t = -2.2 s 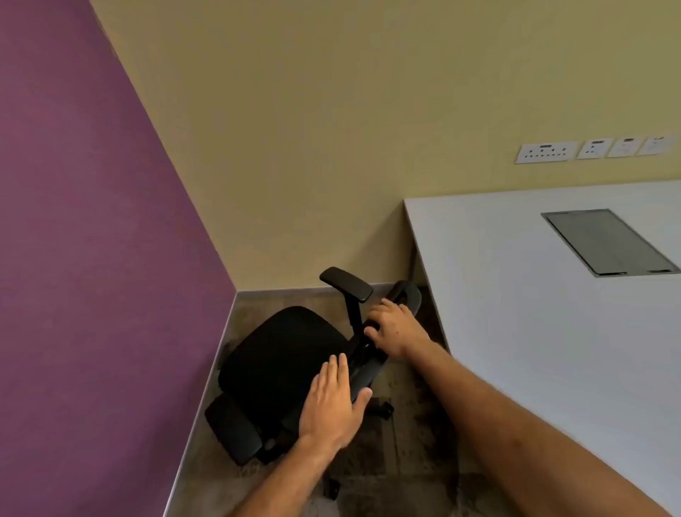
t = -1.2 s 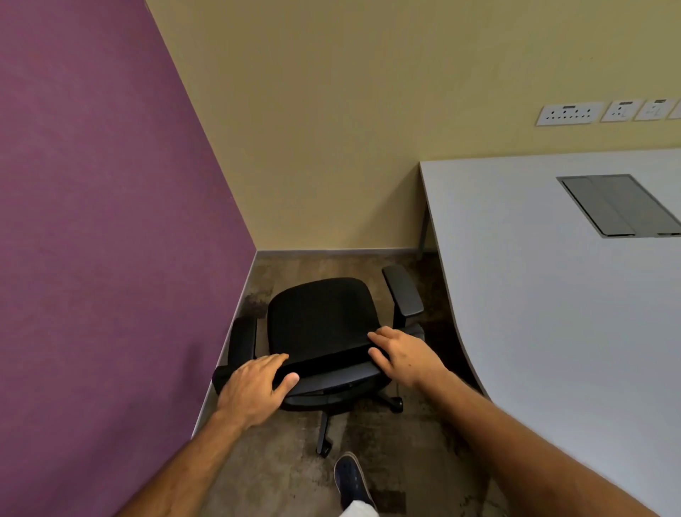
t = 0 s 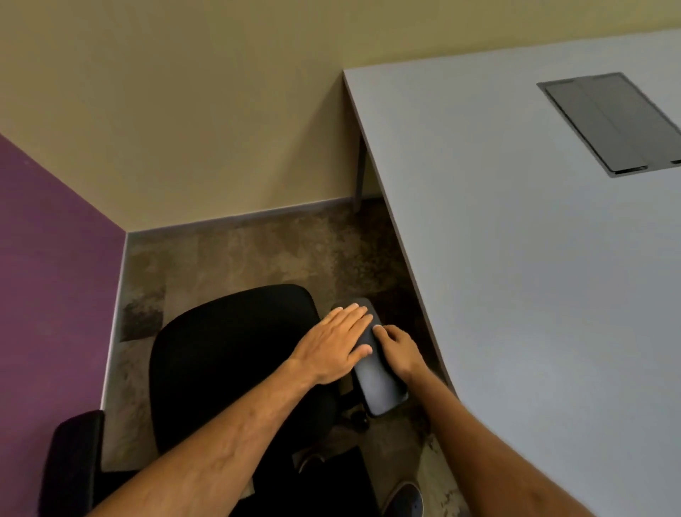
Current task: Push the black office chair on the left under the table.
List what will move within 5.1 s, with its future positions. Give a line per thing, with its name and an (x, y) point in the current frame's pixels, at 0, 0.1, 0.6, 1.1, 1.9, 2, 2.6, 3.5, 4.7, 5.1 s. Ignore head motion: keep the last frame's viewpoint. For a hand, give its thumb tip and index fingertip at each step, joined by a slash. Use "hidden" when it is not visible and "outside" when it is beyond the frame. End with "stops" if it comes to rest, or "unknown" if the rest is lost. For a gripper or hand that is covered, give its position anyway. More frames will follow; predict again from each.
black office chair: (250, 416) (252, 415) (250, 412) (252, 406) (223, 488) (221, 491) (226, 418) (297, 232) (350, 176) (353, 176)
left hand: (370, 345)/(370, 310) (374, 346)/(374, 309) (370, 357)/(373, 324) (357, 388)/(363, 345) outside outside outside (158, 155)/(184, 157) (317, 30)/(333, 48) (317, 28)/(328, 52)
right hand: (373, 327)/(370, 333) (373, 323)/(360, 329) (372, 337)/(355, 345) (365, 361)/(370, 343) outside outside outside (217, 224)/(234, 264) (339, 80)/(331, 115) (332, 66)/(361, 109)

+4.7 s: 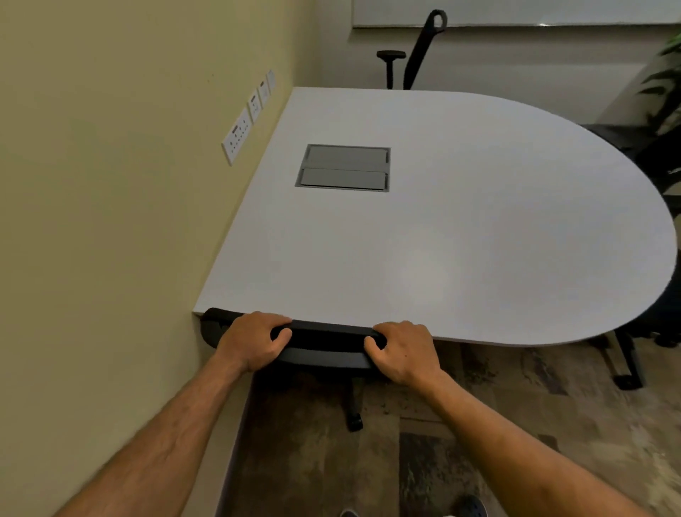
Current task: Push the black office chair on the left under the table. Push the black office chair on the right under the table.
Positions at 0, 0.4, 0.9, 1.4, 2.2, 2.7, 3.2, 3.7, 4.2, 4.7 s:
black office chair: (314, 352) (318, 350) (311, 336) stops
black office chair: (654, 325) (654, 325) (654, 325) (654, 325) (654, 325) outside outside outside (672, 295) (641, 302)
left hand: (288, 329)/(288, 322) (302, 329)/(295, 328) (540, 333)/(519, 321) outside outside outside outside outside outside outside
right hand: (367, 332)/(385, 350) (379, 334)/(388, 325) (676, 363)/(665, 344) outside outside outside outside outside outside outside

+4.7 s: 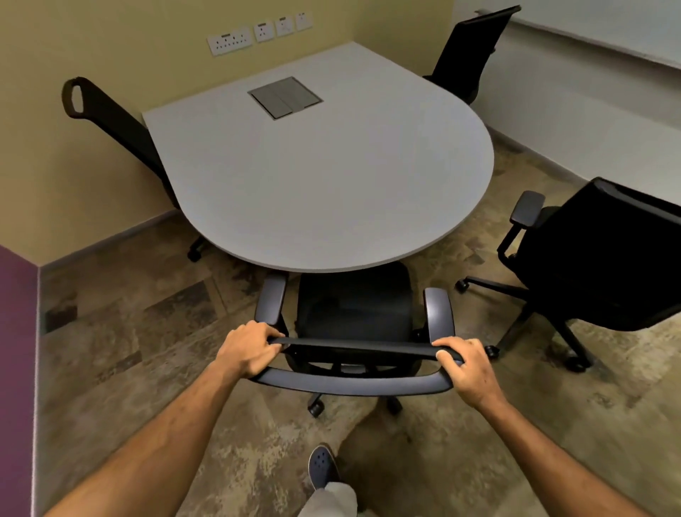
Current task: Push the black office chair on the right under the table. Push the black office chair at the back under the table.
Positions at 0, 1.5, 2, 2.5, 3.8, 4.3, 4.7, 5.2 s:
black office chair: (356, 336) (328, 323) (318, 300) (304, 287) hidden hidden (391, 242) (391, 242)
black office chair: (591, 267) (591, 267) (591, 267) (591, 267) (595, 262) (589, 259) (568, 244) (539, 221)
left hand: (276, 343)/(286, 340) (237, 314)/(243, 312) (234, 263)/(239, 265) (237, 249)/(243, 244) (641, 187)/(630, 191) (650, 190)/(634, 195) (649, 186)/(632, 192) (641, 163)/(620, 167)
right hand: (441, 354)/(432, 349) (403, 342)/(380, 337) (377, 276)/(360, 277) (368, 245)/(357, 247) outside outside outside outside

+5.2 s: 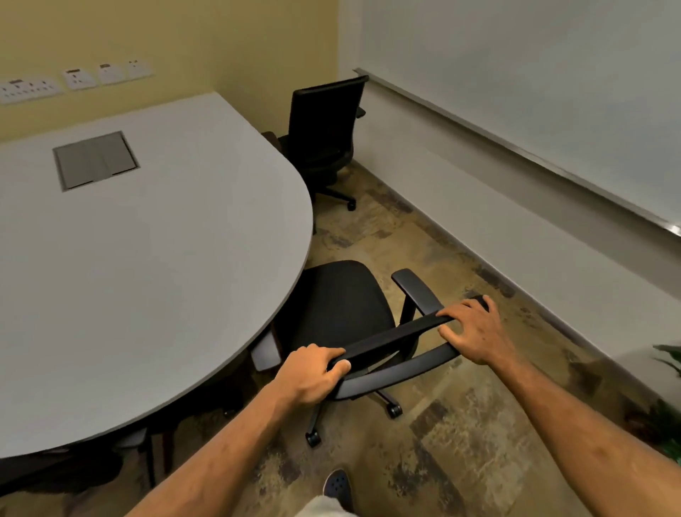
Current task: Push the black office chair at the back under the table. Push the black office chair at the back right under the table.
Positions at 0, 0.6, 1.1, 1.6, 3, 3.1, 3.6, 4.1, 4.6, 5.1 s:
black office chair: (356, 336) (352, 308) (357, 302) (345, 279) (326, 237) (327, 238) (330, 227) (293, 293) (293, 293) hidden
black office chair: (319, 141) (319, 141) (319, 141) (319, 141) (319, 141) (319, 141) (319, 141) (319, 141) (322, 120) (319, 125)
left hand: (349, 357)/(347, 344) (378, 311)/(366, 307) (409, 288)/(391, 287) (381, 257)/(368, 256) (335, 190)/(330, 202) (334, 189)/(329, 201) (338, 146)/(328, 162) (351, 81)/(342, 91) (324, 67)/(316, 68) (317, 78)/(310, 93)
right hand: (442, 325)/(439, 322) (432, 259)/(428, 259) (437, 232)/(428, 234) (404, 201)/(401, 207) (341, 144)/(345, 150) (340, 144)/(342, 150) (351, 122)/(345, 127) (369, 68)/(363, 69) (356, 70)/(354, 68) (349, 81)/(352, 89)

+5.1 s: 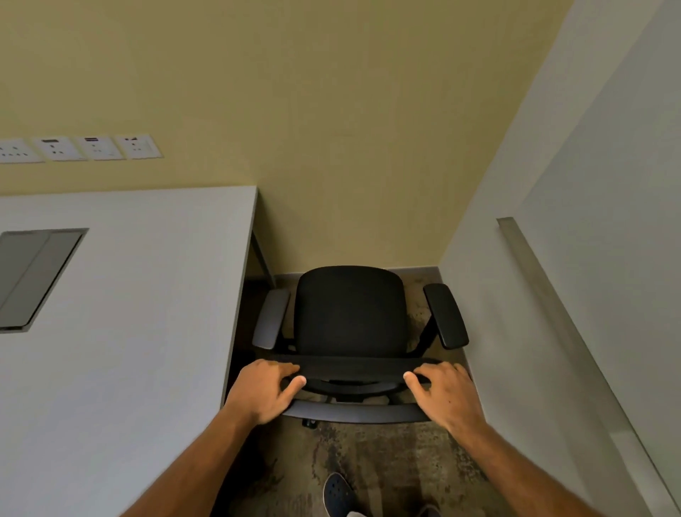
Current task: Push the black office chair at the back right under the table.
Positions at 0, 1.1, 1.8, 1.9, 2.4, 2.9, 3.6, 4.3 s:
black office chair: (353, 341) (359, 345) (356, 337) (358, 336) (371, 343) (370, 356) (341, 349) (298, 309)
left hand: (305, 375)/(299, 364) (456, 304)/(452, 288) (442, 323)/(441, 306) (438, 322)/(437, 305) (364, 317)/(362, 301) (319, 386)/(303, 366) (298, 397)/(288, 389) (296, 326)/(279, 338)
right hand: (408, 373)/(415, 378) (450, 299)/(449, 298) (439, 317)/(434, 314) (439, 316)/(438, 314) (430, 297)/(423, 292) (420, 387)/(420, 367) (400, 356)/(393, 341) (331, 263)/(319, 259)

